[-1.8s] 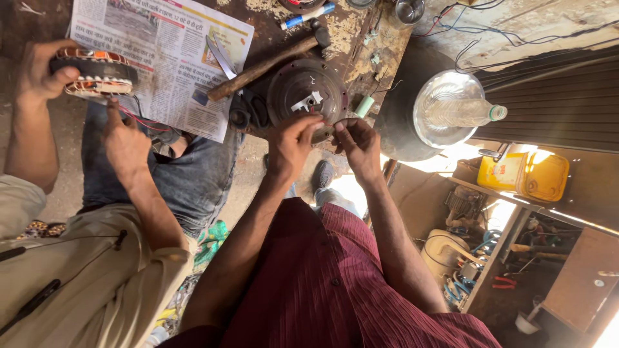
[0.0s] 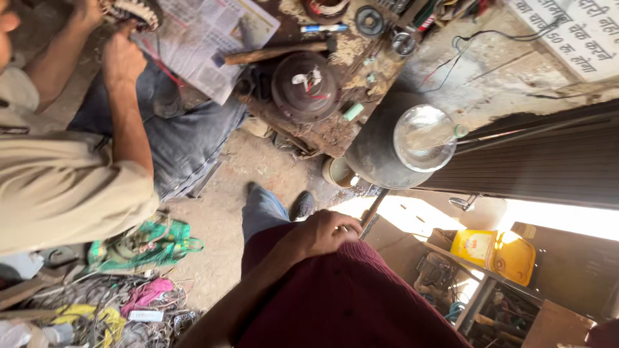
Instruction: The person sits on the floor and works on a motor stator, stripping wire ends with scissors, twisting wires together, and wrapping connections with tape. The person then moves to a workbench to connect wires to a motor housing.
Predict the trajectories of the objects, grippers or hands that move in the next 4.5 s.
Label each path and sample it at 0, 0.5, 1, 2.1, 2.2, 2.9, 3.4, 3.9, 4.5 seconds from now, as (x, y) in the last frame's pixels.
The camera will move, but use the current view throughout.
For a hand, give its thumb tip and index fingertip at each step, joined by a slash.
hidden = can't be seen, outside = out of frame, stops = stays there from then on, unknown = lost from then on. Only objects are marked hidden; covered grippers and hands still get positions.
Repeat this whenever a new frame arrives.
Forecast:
thin black wire: (366, 230) (382, 255) (293, 285) (325, 122) (328, 119) (362, 118) (297, 113) (318, 110) (297, 120)
left hand: (357, 237)/(362, 228) (247, 213)/(254, 211) (184, 218)/(199, 218) (326, 140)/(331, 135) (328, 138)/(333, 133) (327, 134)/(334, 133) (290, 129)/(293, 123) (306, 129)/(308, 124) (283, 138)/(286, 135)

